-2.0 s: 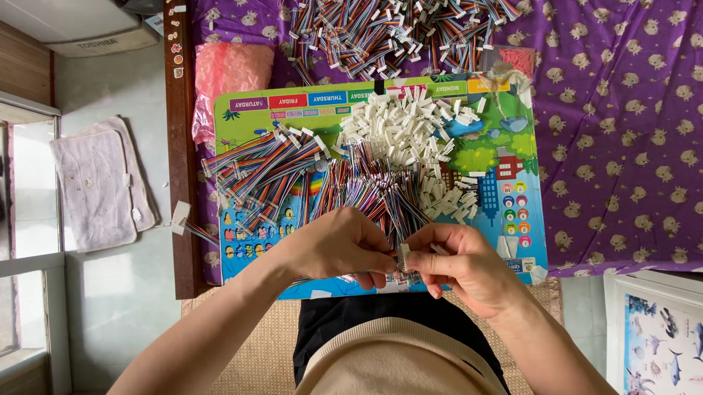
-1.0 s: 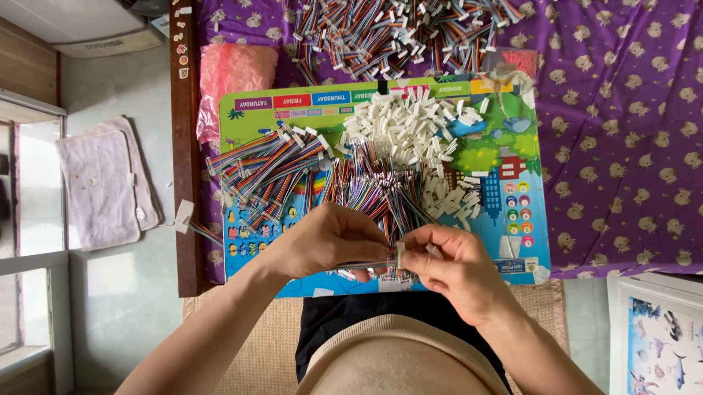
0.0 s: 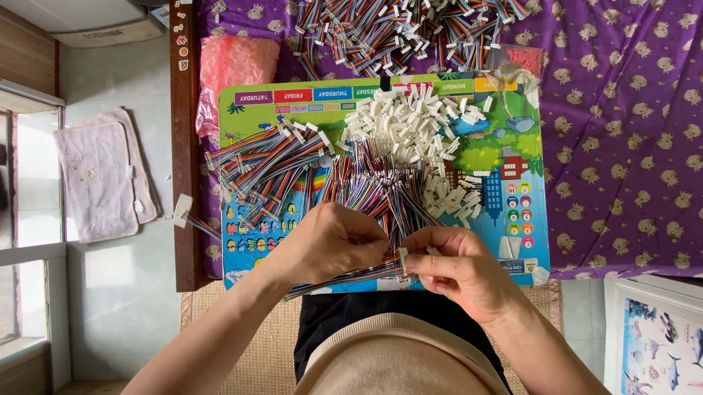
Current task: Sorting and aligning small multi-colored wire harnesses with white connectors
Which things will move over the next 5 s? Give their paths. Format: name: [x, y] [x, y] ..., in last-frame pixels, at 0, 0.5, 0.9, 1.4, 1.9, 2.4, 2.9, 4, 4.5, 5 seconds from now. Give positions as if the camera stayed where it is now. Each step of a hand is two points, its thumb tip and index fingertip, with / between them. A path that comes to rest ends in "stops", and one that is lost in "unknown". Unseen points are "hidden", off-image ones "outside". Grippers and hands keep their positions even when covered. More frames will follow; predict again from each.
multi-colored wire harness: [346, 278] [362, 272] [379, 265] [376, 243] [379, 243] [283, 182] stops
multi-colored wire harness: hidden hidden hidden hidden hidden [423, 212] [433, 223] [407, 214] [410, 262] [410, 272]
left hand: [385, 249]/[381, 265] [385, 251]/[376, 272] [385, 258]/[376, 277] [387, 246]/[374, 264] [379, 243]/[371, 259] [349, 220]/[344, 218] [371, 239]/[375, 241] [421, 207]/[407, 234] [440, 252]/[416, 270] [442, 261]/[433, 278]
right hand: [404, 261]/[401, 254] [404, 258]/[401, 250] [395, 263]/[394, 253] [403, 249]/[402, 240] [397, 246]/[395, 237] [439, 247]/[440, 248] [450, 238]/[450, 245] [418, 276]/[420, 292] [454, 244]/[446, 232] [452, 260]/[445, 248]

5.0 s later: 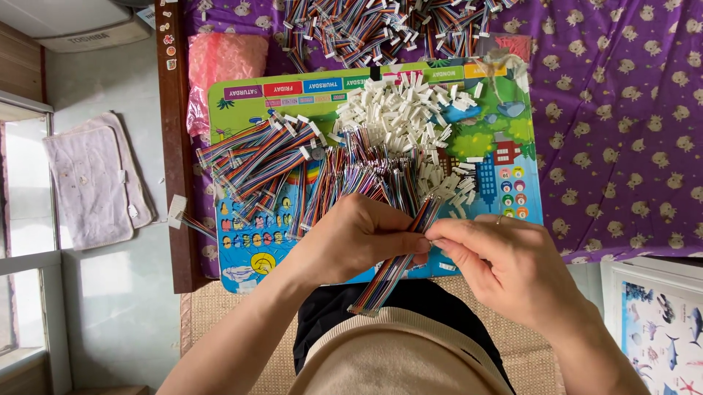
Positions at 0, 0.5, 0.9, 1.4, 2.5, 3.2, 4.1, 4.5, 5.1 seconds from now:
multi-colored wire harness: [399, 258] [391, 267] [391, 264] [393, 267] [395, 257] [400, 263] [401, 265] [395, 264] [391, 272]
left hand: [430, 246]/[422, 263] [424, 251]/[415, 270] [423, 247]/[416, 265] [426, 249]/[419, 268] [422, 236]/[378, 254] [427, 252]/[400, 274] [444, 247]/[415, 270] [432, 243]/[425, 258] [434, 243]/[428, 256]
right hand: [439, 244]/[432, 233] [448, 235]/[422, 238] [435, 243]/[428, 235] [434, 246]/[428, 240] [429, 248]/[428, 245] [451, 213]/[429, 221] [407, 203]/[393, 213] [421, 198]/[409, 218] [403, 198]/[395, 208]

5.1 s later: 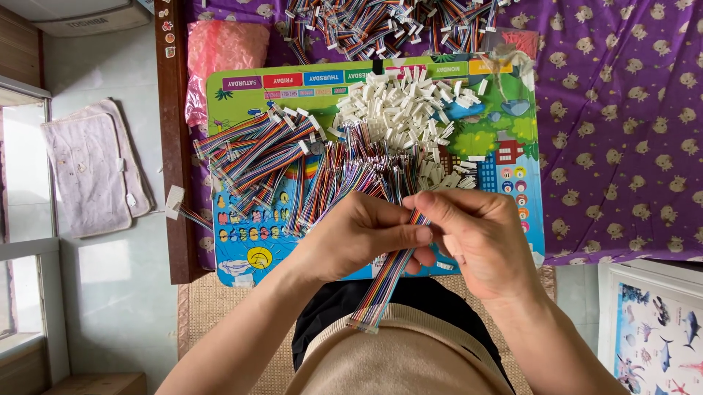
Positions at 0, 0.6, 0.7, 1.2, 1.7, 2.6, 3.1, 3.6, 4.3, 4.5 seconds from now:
multi-colored wire harness: [393, 267] [369, 245] [365, 246] [373, 266] [350, 265] [344, 264] [345, 261] [344, 259] [339, 262] [337, 263]
left hand: [438, 239]/[431, 252] [410, 213]/[411, 231] [404, 216]/[404, 234] [414, 252]/[413, 264] [398, 260]/[400, 267] [397, 263]/[398, 268] [401, 263]/[405, 266] [394, 269]/[399, 271] stops
right hand: [407, 192]/[398, 202] [437, 209]/[423, 180] [445, 202]/[424, 179] [426, 240]/[411, 220] [428, 240]/[412, 228] [427, 245]/[409, 230] [426, 252]/[414, 239] [418, 255]/[411, 243] [408, 249]/[405, 240] [410, 254]/[405, 248]

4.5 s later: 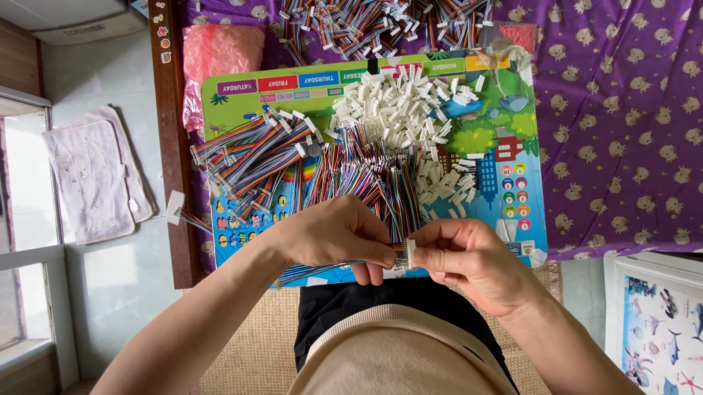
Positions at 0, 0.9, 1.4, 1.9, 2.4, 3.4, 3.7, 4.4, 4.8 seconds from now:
multi-colored wire harness: [335, 266] [385, 243] [346, 221] [346, 223] [309, 185] [279, 174] stops
multi-colored wire harness: hidden hidden hidden hidden hidden hidden [332, 202] [339, 175] [364, 151]
handful of white connectors: hidden hidden hidden hidden [460, 190] [455, 175] [452, 178] [476, 182] [466, 183]
left hand: [394, 264]/[398, 267] [392, 246]/[384, 265] [396, 230]/[393, 228] [401, 235]/[395, 229] [304, 162]/[303, 172] [291, 176]/[288, 164] [312, 223]/[309, 215] [311, 182]/[311, 182] [332, 160]/[337, 156]
right hand: [410, 254]/[404, 247] [394, 240]/[394, 233] [415, 227]/[409, 223] [414, 231]/[405, 224] [468, 250]/[477, 240] [435, 188]/[447, 169] [441, 188]/[449, 177] [491, 147]/[479, 159] [465, 156]/[453, 151]

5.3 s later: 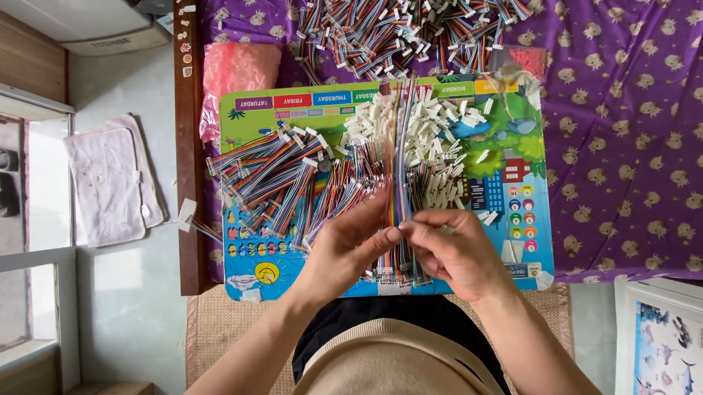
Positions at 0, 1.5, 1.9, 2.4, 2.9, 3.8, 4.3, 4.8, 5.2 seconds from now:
multi-colored wire harness: [400, 181] [376, 267] [375, 271] [368, 267] [364, 261] [356, 273] [355, 272] [352, 270] [362, 274]
handful of white connectors: [445, 230] [443, 225] [441, 238] [438, 254] [441, 247] [426, 245] [425, 256] [425, 267] [437, 251]
small white connector: hidden hidden hidden hidden hidden [413, 226] [411, 223] [406, 241] [402, 255]
left hand: [410, 231]/[412, 189] [417, 242]/[405, 258] [416, 245]/[398, 268] [415, 242]/[387, 269] [397, 233]/[397, 246] [391, 259]/[390, 270] [388, 258]/[387, 267] [388, 258]/[387, 267] [391, 271]/[390, 279]
right hand: [410, 229]/[402, 236] [403, 212]/[401, 230] [401, 215]/[399, 232] [413, 216]/[399, 219] [410, 212]/[402, 223] [415, 218]/[399, 208] [414, 219]/[400, 214] [400, 250]/[389, 232] [410, 251]/[400, 234]

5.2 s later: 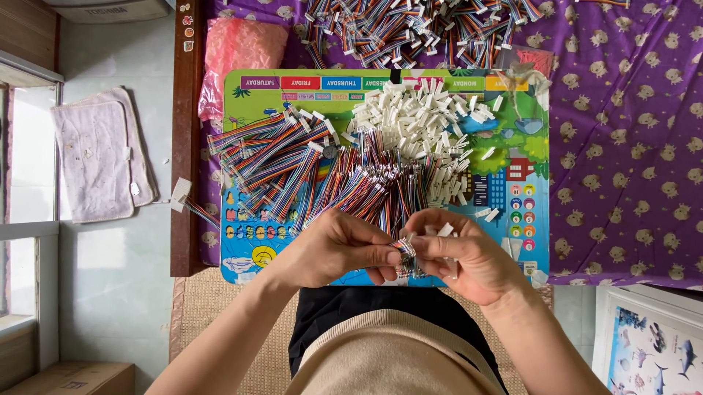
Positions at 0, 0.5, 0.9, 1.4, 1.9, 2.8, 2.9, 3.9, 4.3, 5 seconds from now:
multi-colored wire harness: [368, 263] [356, 269] [345, 266] [343, 265] [338, 267] [337, 265] [336, 265] [338, 268] stops
handful of white connectors: [447, 244] [447, 248] [455, 248] [455, 250] [452, 248] [455, 249] [454, 251] stops
small white connector: [408, 247] [408, 249] [411, 256] [411, 259] [410, 259] [413, 262] [413, 264] [414, 268] stops
left hand: [400, 262]/[399, 269] [397, 275]/[400, 276] [397, 275]/[397, 277] [397, 274]/[398, 276] [396, 277]/[395, 276] [395, 278]/[397, 277] [394, 277]/[398, 278] [398, 279]/[402, 282] [396, 278]/[401, 281] [399, 282]/[395, 287]
right hand: [417, 243]/[407, 225] [415, 254]/[405, 247] [418, 259]/[407, 246] [420, 261]/[408, 250] [415, 261]/[406, 252] [418, 265]/[410, 256] [417, 268]/[410, 259] [419, 270]/[411, 261] [414, 268]/[406, 259] [416, 274]/[408, 259]

